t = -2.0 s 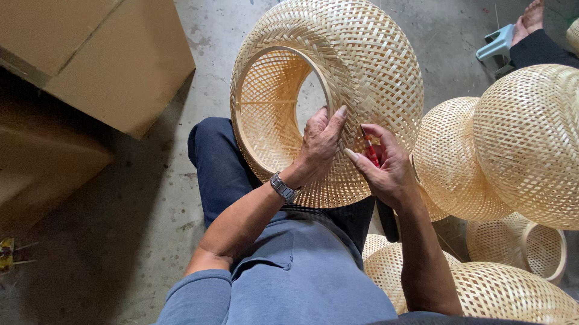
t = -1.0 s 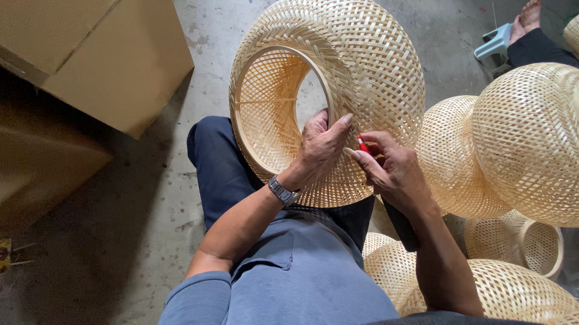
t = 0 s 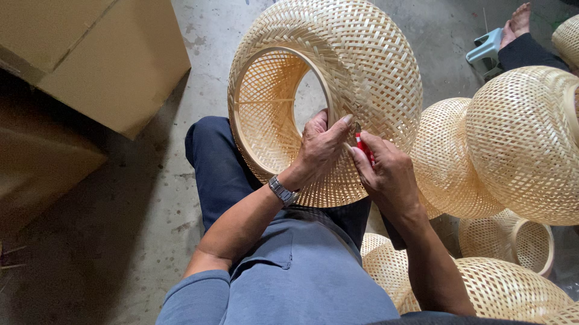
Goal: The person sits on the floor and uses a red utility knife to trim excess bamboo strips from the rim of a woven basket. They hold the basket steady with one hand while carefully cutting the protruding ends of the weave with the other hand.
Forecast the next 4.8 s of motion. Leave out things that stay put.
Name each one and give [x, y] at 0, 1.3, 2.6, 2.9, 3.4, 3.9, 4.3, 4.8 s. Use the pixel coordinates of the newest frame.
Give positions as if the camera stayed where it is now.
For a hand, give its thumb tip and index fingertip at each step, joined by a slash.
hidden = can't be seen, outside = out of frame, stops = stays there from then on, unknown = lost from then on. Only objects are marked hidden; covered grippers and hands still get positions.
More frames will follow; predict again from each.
round woven bamboo basket: [325, 101] [324, 102] [327, 108] [325, 101] [333, 105] [336, 102] [336, 109] [331, 110]
red utility knife with long dark handle: [379, 186] [377, 181] [396, 180] [394, 185] [397, 200] [392, 191] [440, 172] [443, 169]
left hand: [346, 117]/[351, 112] [350, 126]/[352, 114] [348, 100]/[350, 99] [359, 99]/[365, 86] [366, 114]/[366, 102] [362, 116]/[367, 99] [367, 120]/[375, 104] [364, 124]/[372, 108]
right hand: [353, 149]/[358, 133] [352, 151]/[360, 126] [396, 137]/[390, 131] [398, 142]/[391, 134] [386, 164]/[386, 145] [377, 161]/[381, 144] [382, 166]/[381, 132] [378, 165]/[367, 137]

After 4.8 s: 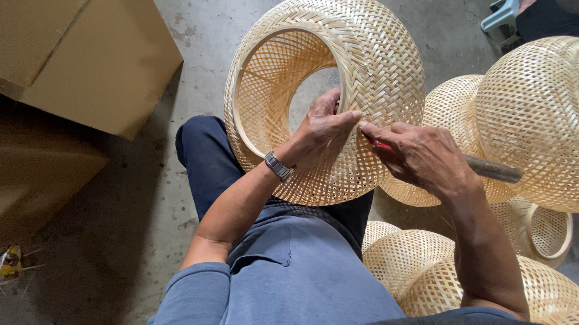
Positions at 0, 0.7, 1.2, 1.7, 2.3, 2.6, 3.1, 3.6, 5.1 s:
red utility knife with long dark handle: [441, 157] [424, 162] [429, 165] [470, 131] [419, 169] [396, 179] [387, 193] [375, 194] [376, 180]
left hand: [359, 112]/[367, 95] [356, 112]/[364, 96] [357, 111]/[363, 98] [349, 106]/[357, 91] [352, 109]/[358, 104] [349, 108]/[356, 100] [349, 116]/[355, 105] stops
right hand: [374, 155]/[363, 126] [368, 147]/[362, 116] [370, 147]/[360, 128] [443, 93]/[459, 66] [413, 129]/[408, 129] [390, 144]/[389, 127] [371, 160]/[371, 139] [359, 162]/[360, 142] [356, 155]/[364, 127]

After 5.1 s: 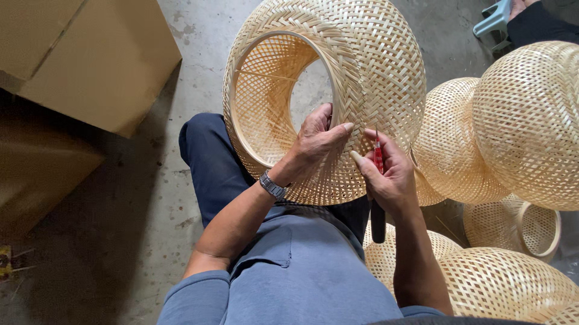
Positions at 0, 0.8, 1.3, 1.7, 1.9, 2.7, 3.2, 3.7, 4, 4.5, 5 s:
red utility knife with long dark handle: [377, 184] [374, 186] [385, 196] [380, 196] [383, 195] [380, 191] [382, 194] [383, 190] [385, 191] [377, 188] [383, 190]
right hand: [357, 160]/[365, 132] [353, 161]/[361, 132] [363, 160]/[368, 145] [360, 156]/[367, 145] [367, 152]/[371, 142] [361, 149]/[367, 142] [362, 154]/[368, 147] [360, 149]/[367, 144] [360, 147]/[367, 144] [352, 150]/[364, 142] [357, 150]/[368, 145]

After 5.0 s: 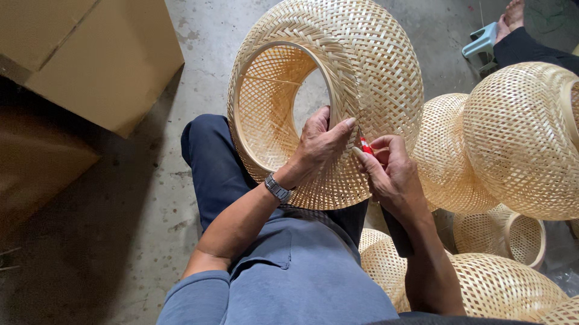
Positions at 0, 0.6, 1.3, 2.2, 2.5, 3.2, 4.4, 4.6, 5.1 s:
left hand: [350, 120]/[352, 117] [354, 122]/[355, 118] [351, 121]/[352, 118] [349, 122]/[352, 115] [349, 121]/[351, 113] [349, 115]/[353, 107] [350, 111]/[352, 108] [350, 114]/[352, 110] [343, 113]/[347, 102]
right hand: [360, 154]/[371, 149] [357, 162]/[374, 139] [352, 163]/[363, 131] [360, 154]/[369, 142] [361, 151]/[371, 142] [371, 154]/[378, 140] [357, 146]/[368, 137] [359, 148]/[369, 138] [368, 147]/[374, 137]

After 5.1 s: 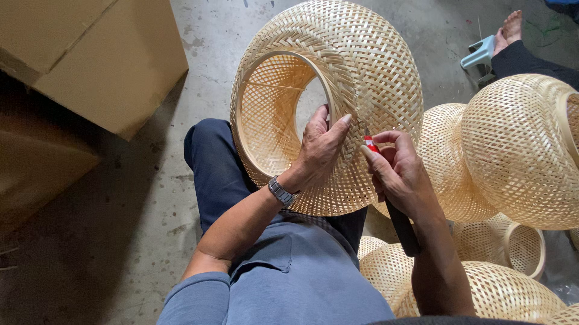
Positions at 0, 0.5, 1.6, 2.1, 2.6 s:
left hand: [344, 118]/[349, 108] [347, 118]/[352, 111] [364, 123]/[362, 119] [361, 123]/[358, 120] [359, 129]/[357, 115]

